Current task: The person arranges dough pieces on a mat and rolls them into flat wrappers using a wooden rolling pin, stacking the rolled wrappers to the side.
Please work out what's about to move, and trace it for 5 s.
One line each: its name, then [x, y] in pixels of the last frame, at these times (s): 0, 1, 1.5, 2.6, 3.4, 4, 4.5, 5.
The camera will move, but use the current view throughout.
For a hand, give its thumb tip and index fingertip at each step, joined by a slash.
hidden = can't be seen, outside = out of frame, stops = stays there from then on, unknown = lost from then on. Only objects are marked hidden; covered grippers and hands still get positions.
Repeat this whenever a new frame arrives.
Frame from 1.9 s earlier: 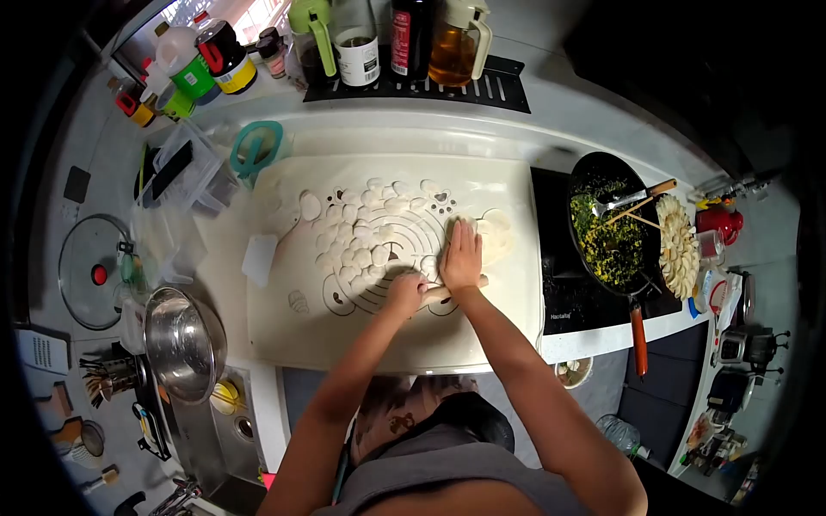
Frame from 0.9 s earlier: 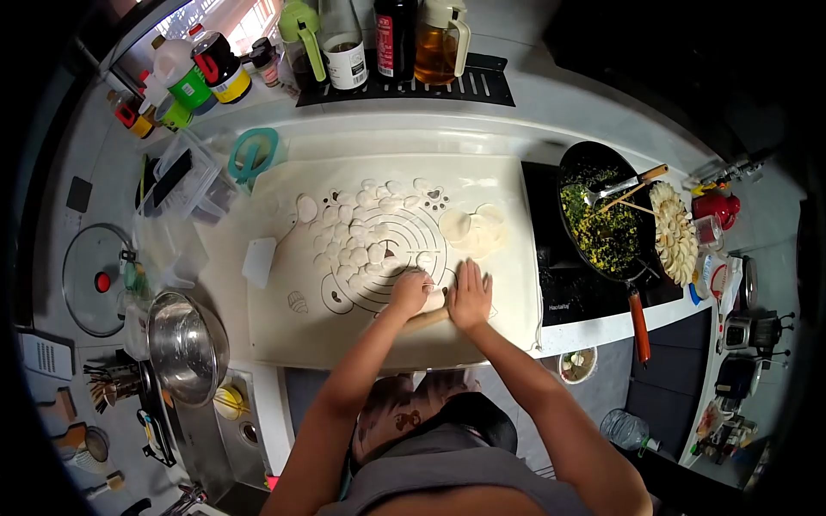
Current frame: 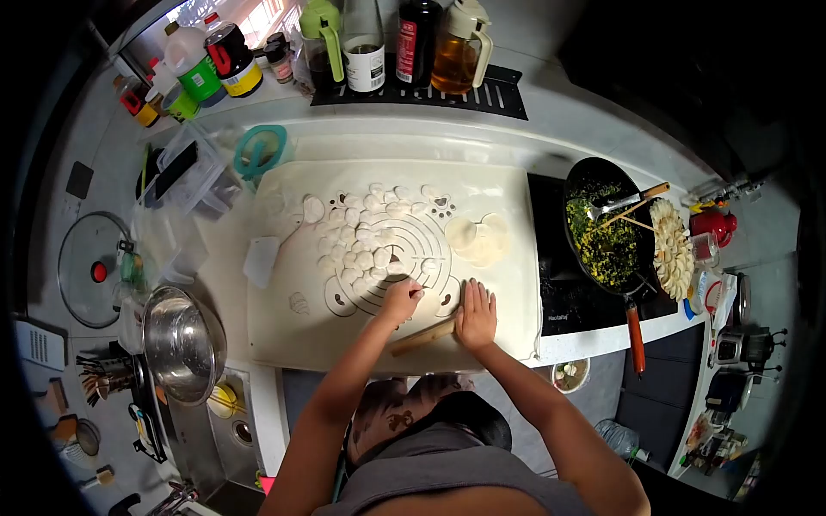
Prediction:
wooden rolling pin: [430, 334] [428, 333] [430, 340] [445, 309] [445, 310] [427, 329] [442, 294] [442, 295]
round dough wrapper: [426, 304] [461, 227] stops
small dough piece: [431, 267] [434, 230] [437, 291] [429, 305] [426, 302] [424, 302] [428, 286] [426, 289]
left hand: [423, 291]/[420, 291] [445, 230]/[442, 224] [437, 289]/[436, 285] [427, 303]/[424, 297] [420, 301]/[420, 298] [422, 298]/[423, 293] [429, 289]/[425, 288] [422, 290]/[421, 287]
right hand: [460, 308]/[471, 282] [451, 334]/[449, 318] [455, 339]/[454, 323] [447, 299]/[454, 273] [444, 287]/[450, 259] [451, 305]/[459, 280] [439, 249]/[450, 228] [440, 256]/[449, 231]

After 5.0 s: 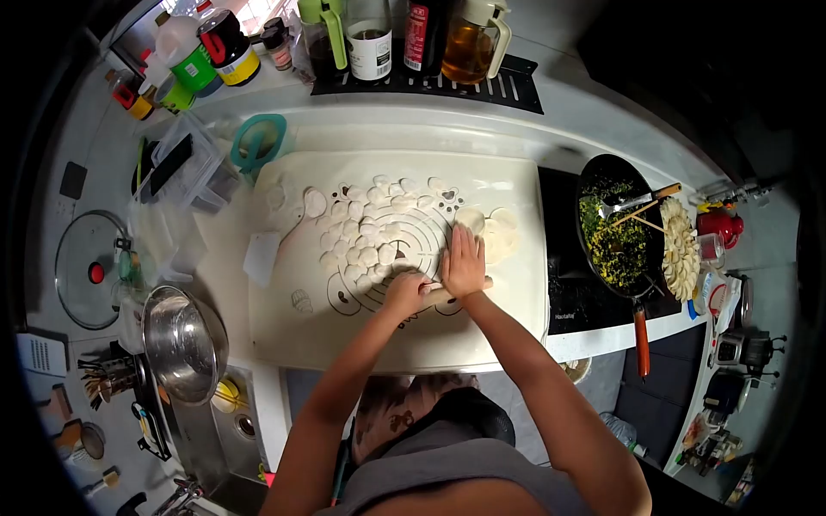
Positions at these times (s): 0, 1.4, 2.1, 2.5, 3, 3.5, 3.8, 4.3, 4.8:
wooden rolling pin: [449, 293] [439, 313] [430, 330] [441, 290] [431, 333] [428, 330] [429, 332] [445, 305] [437, 323]
small dough piece: [432, 286] [433, 293] [431, 299] [426, 284] [470, 225] stops
small dough piece: hidden hidden hidden hidden hidden [386, 241] [408, 257] [438, 298] [437, 297]
left hand: [428, 288]/[427, 284] [425, 291]/[423, 286] [425, 290]/[421, 286] [423, 283]/[417, 283] [469, 233]/[466, 226] [401, 255]/[399, 252] [415, 276]/[413, 267] [435, 297]/[438, 295] [436, 295]/[434, 288]
right hand: [447, 252]/[457, 227] [452, 284]/[459, 255] [461, 305]/[470, 277] [434, 243]/[451, 220] [458, 331]/[455, 311] [457, 330]/[455, 312] [458, 330]/[455, 313] [448, 283]/[456, 253] [455, 305]/[465, 276]

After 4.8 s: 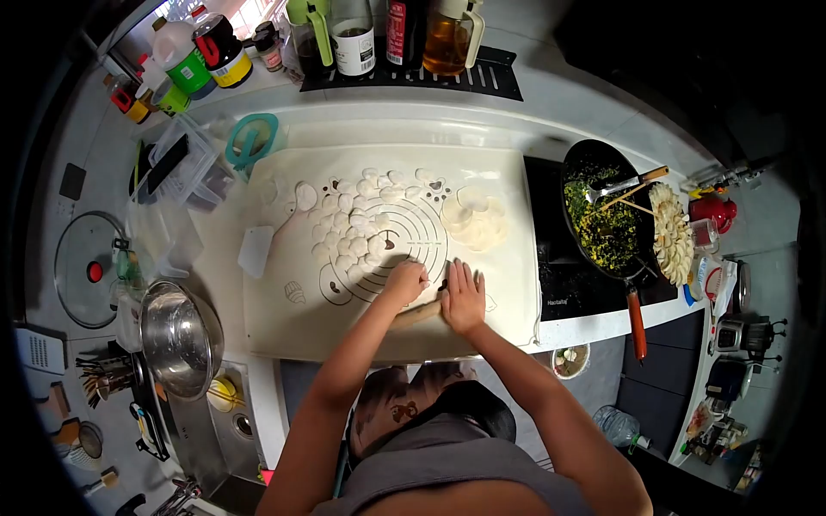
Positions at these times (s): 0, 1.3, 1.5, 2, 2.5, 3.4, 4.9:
wooden rolling pin: [429, 311] [431, 276] [422, 309] [429, 277] [428, 279] [426, 274] [422, 278]
small dough piece: [427, 285] [417, 269] [422, 282] [415, 271] [414, 274] stops
left hand: [427, 284]/[424, 276] [418, 272]/[413, 269] [420, 278]/[416, 274] [417, 269]/[414, 268] [411, 274]/[410, 270] [409, 270]/[408, 264] [403, 274]/[400, 273]
right hand: [446, 292]/[454, 263] [424, 233]/[436, 210] [443, 289]/[452, 261] [420, 232]/[432, 209] [425, 240]/[433, 215] [421, 228]/[432, 206] [410, 232]/[424, 208]

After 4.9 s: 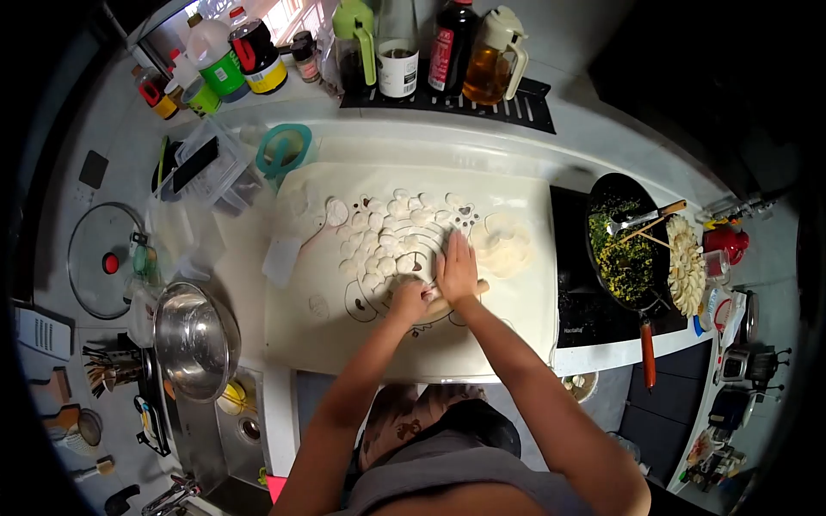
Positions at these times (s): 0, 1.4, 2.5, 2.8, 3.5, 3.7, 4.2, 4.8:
wooden rolling pin: [447, 301] [445, 339] [451, 333] [463, 299] [461, 293] [461, 308] [462, 294] [452, 315]
small dough piece: [432, 295] [504, 252] [504, 252] hidden hidden hidden hidden hidden
small dough piece: hidden [425, 264] [450, 308] [448, 293] [444, 288] [450, 296] [446, 288] [444, 300]
left hand: [428, 296]/[425, 294] [433, 275]/[430, 269] [450, 305]/[446, 300] [446, 294]/[445, 294] [443, 289]/[442, 287] [449, 296]/[448, 291] [441, 288]/[441, 284] [440, 293]/[441, 291]
right hand: [439, 256]/[454, 233] [470, 342]/[474, 326] [472, 310]/[480, 286] [464, 256]/[474, 235] [460, 245]/[470, 223] [466, 274]/[477, 252] [463, 253]/[474, 229] [462, 290]/[468, 261]

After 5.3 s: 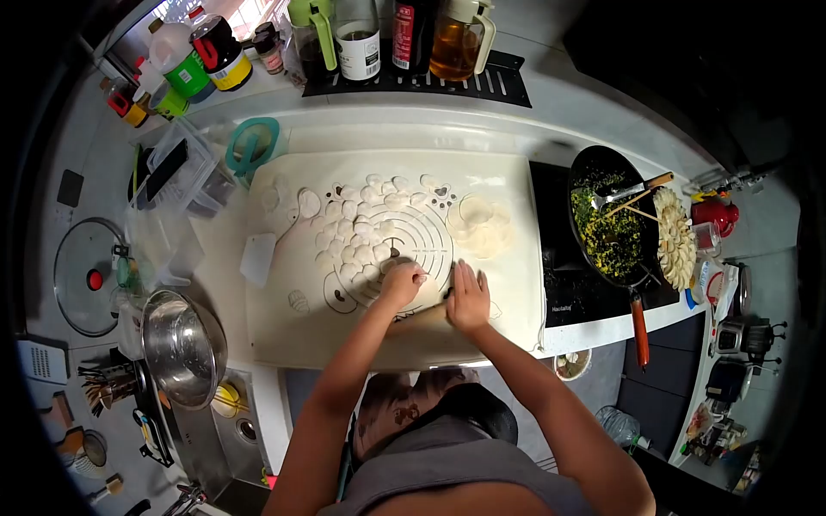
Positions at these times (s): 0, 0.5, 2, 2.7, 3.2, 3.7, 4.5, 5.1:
wooden rolling pin: [427, 319] [437, 278] [432, 278] [428, 279] [427, 332] [422, 319] [436, 314] [404, 306]
small dough piece: [427, 289] [422, 273] [414, 277] [411, 280] [457, 257] [482, 233] [482, 233] hidden
small dough piece: hidden hidden hidden hidden hidden [376, 223] [426, 296] [420, 288]
left hand: [423, 277]/[420, 275] [421, 272]/[418, 269] [410, 277]/[404, 273] [403, 281]/[399, 278] [450, 251]/[445, 244] [388, 236]/[386, 231] [427, 290]/[427, 283] [312, 202]/[308, 194]
right hand: [451, 292]/[460, 262] [433, 229]/[442, 205] [426, 231]/[434, 207] [419, 232]/[428, 208] [456, 326]/[449, 305] [454, 318]/[451, 302] [441, 325]/[447, 293] [433, 313]/[433, 298]

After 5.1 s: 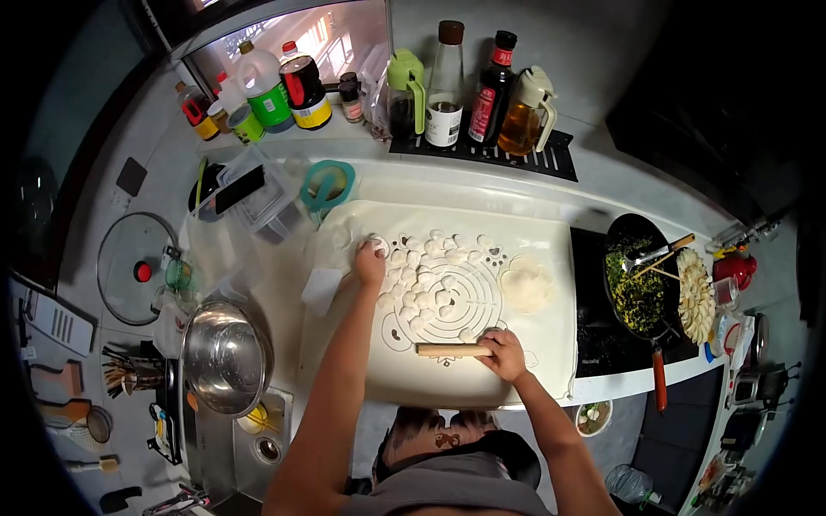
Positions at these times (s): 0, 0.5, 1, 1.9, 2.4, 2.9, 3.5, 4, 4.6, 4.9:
wooden rolling pin: [454, 350] [479, 363] [499, 381] [494, 377] [509, 345] [510, 357] [491, 373] [507, 350] [507, 338] [488, 371]
small dough piece: [467, 334] [467, 334] [465, 333] [496, 356] [499, 338] [492, 347] [489, 348] [493, 341] [492, 334] [489, 345]
left hand: [378, 248]/[376, 240] [469, 315]/[470, 296] [468, 341]/[462, 337] [494, 353]/[500, 350] [497, 340]/[501, 338] [490, 347]/[486, 344] [487, 346]/[484, 344] [490, 339]/[489, 337] [489, 334]/[486, 331] [486, 339]/[482, 337]
right hand: [480, 357]/[482, 344] [503, 373]/[506, 361] [522, 390]/[525, 377] [511, 360]/[523, 335] [512, 306]/[520, 287] [507, 332]/[515, 309] [513, 355]/[522, 332] [510, 317]/[520, 297] [508, 295]/[518, 275] [516, 352]/[525, 327]

